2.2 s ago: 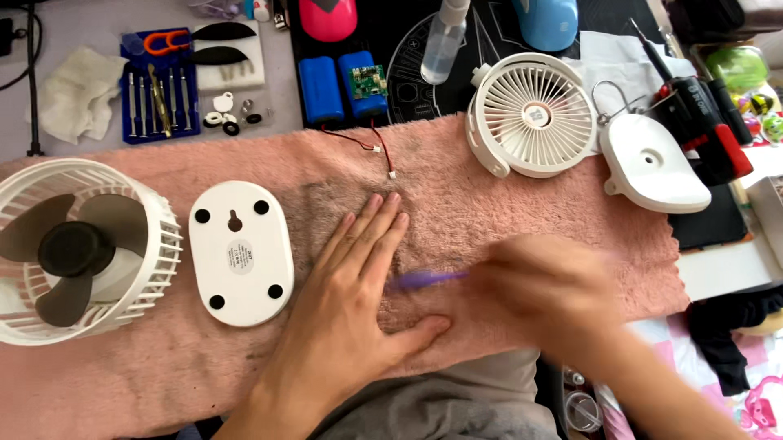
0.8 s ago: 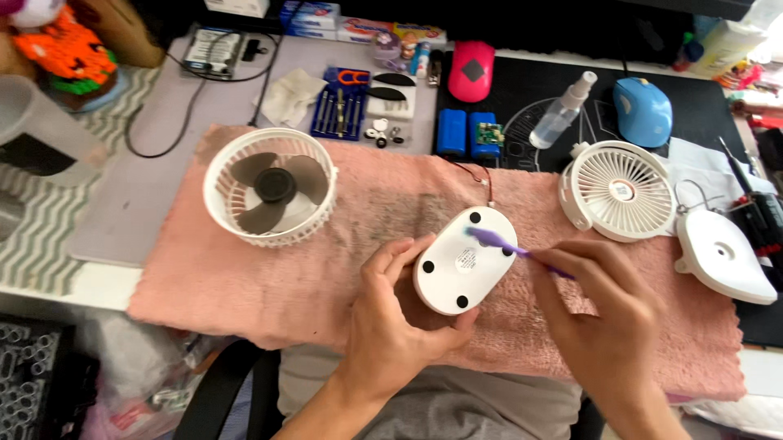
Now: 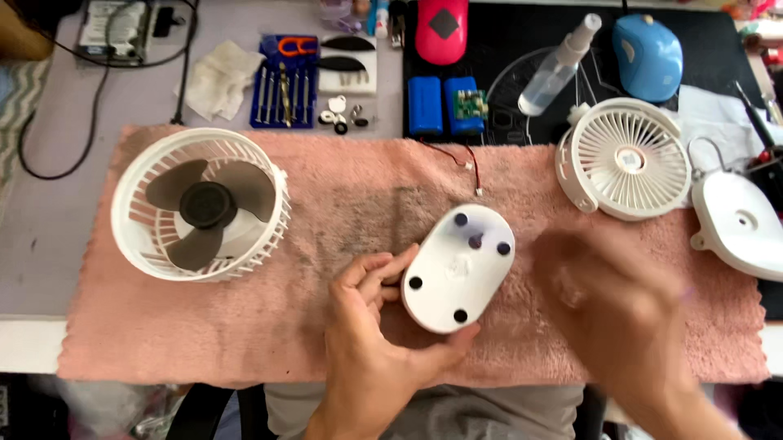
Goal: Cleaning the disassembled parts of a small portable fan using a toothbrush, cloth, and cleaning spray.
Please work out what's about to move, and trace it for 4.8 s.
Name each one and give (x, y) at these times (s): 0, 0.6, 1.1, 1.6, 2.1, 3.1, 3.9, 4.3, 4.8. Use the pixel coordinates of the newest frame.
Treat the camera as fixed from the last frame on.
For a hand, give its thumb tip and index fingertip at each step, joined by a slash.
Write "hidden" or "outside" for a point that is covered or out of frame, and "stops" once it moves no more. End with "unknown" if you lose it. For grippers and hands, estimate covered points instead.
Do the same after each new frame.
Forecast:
purple toothbrush: (538, 253) (476, 322) (509, 310) (571, 253) (564, 259) (512, 238) (508, 282) (602, 299) (611, 290)
white oval base plate with black feet: (459, 268) (459, 265) (460, 265) (461, 262) (460, 264) (457, 262) (459, 262) (445, 253) (438, 246)
left hand: (475, 329)/(386, 259) (467, 331)/(389, 262) (472, 330)/(399, 269) (473, 329)/(402, 270) (474, 327)/(399, 274) (470, 326)/(399, 276) (474, 325)/(402, 271) (464, 309)/(399, 246) (550, 327)/(574, 264)
right hand: (525, 252)/(524, 253) (489, 336)/(474, 314) (514, 330)/(512, 320) (577, 258)/(579, 261) (534, 256)/(529, 252) (516, 243)/(516, 243) (488, 317)/(511, 307) (610, 318)/(611, 304) (624, 299)/(613, 292)

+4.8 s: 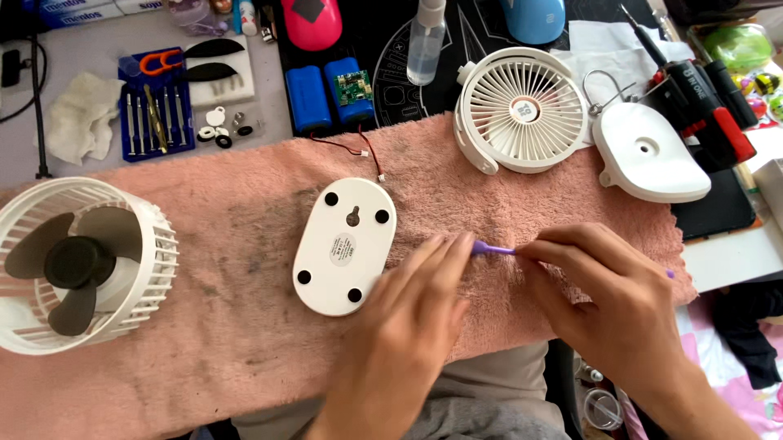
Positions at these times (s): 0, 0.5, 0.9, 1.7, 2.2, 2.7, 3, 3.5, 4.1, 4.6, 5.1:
purple toothbrush: (516, 252) (517, 243) (537, 232) (576, 215) (594, 226) stops
white oval base plate with black feet: (344, 247) (344, 247) (344, 247) (345, 246) (462, 274) (415, 228) (414, 229) (447, 286) (548, 342) (578, 252) (697, 159)
left hand: (466, 304)/(466, 238) (476, 310)/(450, 218) (481, 306)/(448, 220) (393, 280)/(290, 196) (448, 314)/(417, 204) (420, 343)/(366, 209) (424, 341)/(364, 208) (426, 345)/(365, 210) (425, 343)/(371, 210) (485, 321)/(450, 208) (458, 301)/(459, 248)
right hand: (530, 258)/(519, 253) (552, 257)/(544, 259) (553, 239)/(551, 237) (580, 220)/(576, 216) (448, 435)/(448, 184) (395, 320)/(359, 216) (398, 286)/(371, 204) (425, 374)/(405, 266) (577, 429)/(524, 273) (724, 229)/(534, 164) (663, 211)/(647, 126)

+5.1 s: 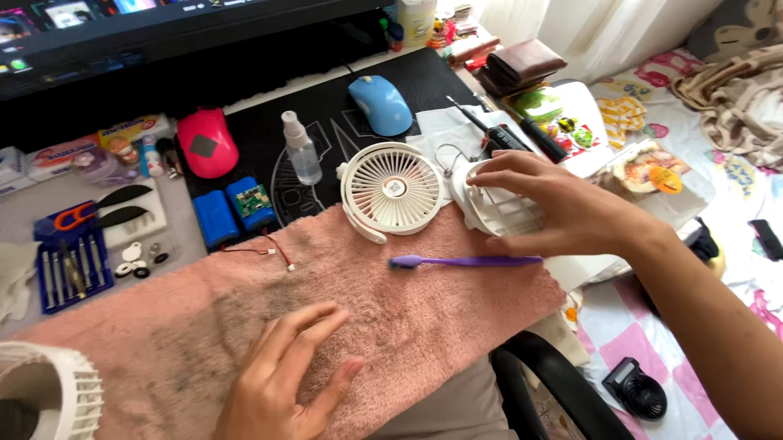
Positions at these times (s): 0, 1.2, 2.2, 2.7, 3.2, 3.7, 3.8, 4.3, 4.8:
white oval base plate with black feet: (504, 202) (463, 177) stops
U-shaped metal spring: (450, 156) hidden (278, 370) (267, 347) (285, 342) stops
clear spray bottle: (301, 150) (301, 150) (301, 150) (301, 150) (301, 150) (393, 238) (380, 295) (357, 360) (362, 310)
left hand: (356, 359)/(347, 314) (288, 408)/(218, 323) (246, 415)/(195, 331) (242, 418)/(177, 322) (278, 400)/(235, 326) (277, 412)/(230, 320) (281, 415)/(230, 318) (282, 424)/(228, 324) (279, 419)/(220, 320)
right hand: (496, 243)/(466, 187) (394, 213)/(384, 213) (300, 366)/(293, 359) (335, 329)/(329, 319) (284, 200)/(301, 100) (349, 257)/(327, 177) (326, 361)/(320, 276) (322, 398)/(296, 356) (327, 354)/(291, 297)

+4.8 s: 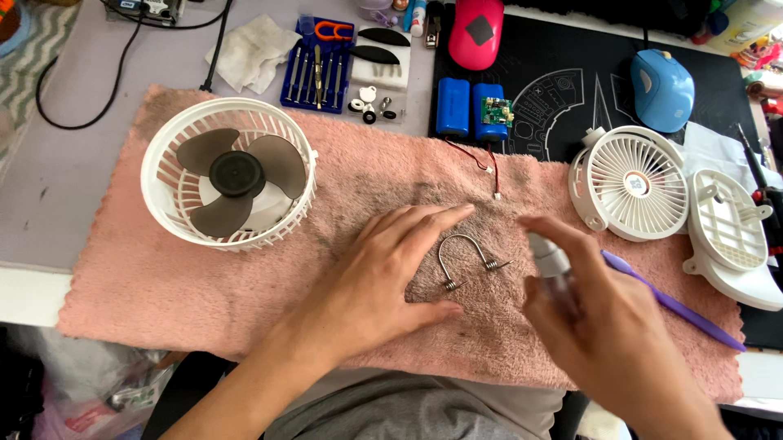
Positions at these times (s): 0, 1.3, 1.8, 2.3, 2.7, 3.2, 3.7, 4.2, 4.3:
U-shaped metal spring: (465, 255) (508, 292) (576, 332) (579, 335) (557, 343) (574, 340) (583, 337) (602, 335) (600, 340)
clear spray bottle: (557, 279) (564, 260) stops
pink towel: (414, 247) (414, 247) (414, 247) (417, 263) (422, 259) (446, 262) (450, 264) (467, 265) (460, 265)
left hand: (455, 322)/(469, 206) (501, 330)/(493, 322) (585, 388)/(566, 391) (595, 390)/(564, 392) (611, 405)/(580, 405) (612, 397)/(566, 394) (596, 360)/(590, 357) (630, 353)/(638, 345) (673, 381)/(641, 368)
right hand: (529, 298)/(527, 226) (629, 329)/(619, 316) (548, 421)/(537, 385) (608, 390)/(589, 386) (598, 371)/(585, 386) (612, 358)/(628, 413) (614, 360)/(615, 387) (648, 353)/(625, 390) (627, 356)/(623, 392)

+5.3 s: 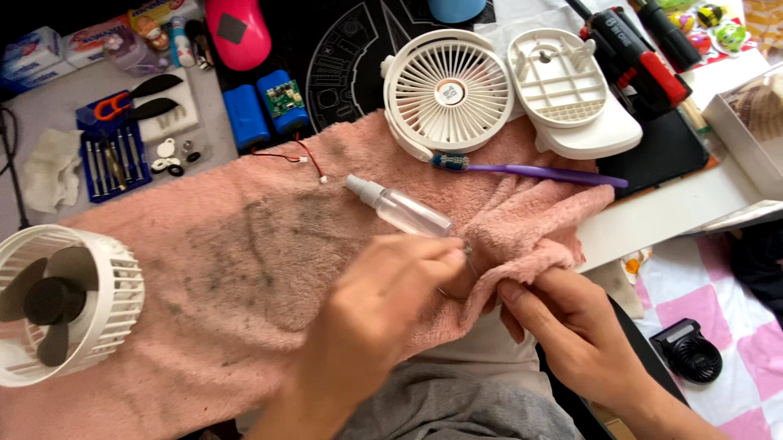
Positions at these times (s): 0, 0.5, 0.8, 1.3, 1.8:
U-shaped metal spring: (462, 269) (438, 266) (405, 298) (349, 276) (313, 259)
pink towel: (291, 271) (302, 275) (304, 277) (301, 269) (284, 288)
left hand: (440, 279)/(459, 257) (422, 268)/(424, 256) (398, 278)/(393, 274) (331, 247)/(325, 243) (278, 238)/(273, 232)
right hand: (505, 288)/(492, 317) (563, 298)/(550, 306) (623, 207)/(614, 199) (637, 306)/(646, 328) (371, 410)/(344, 392)

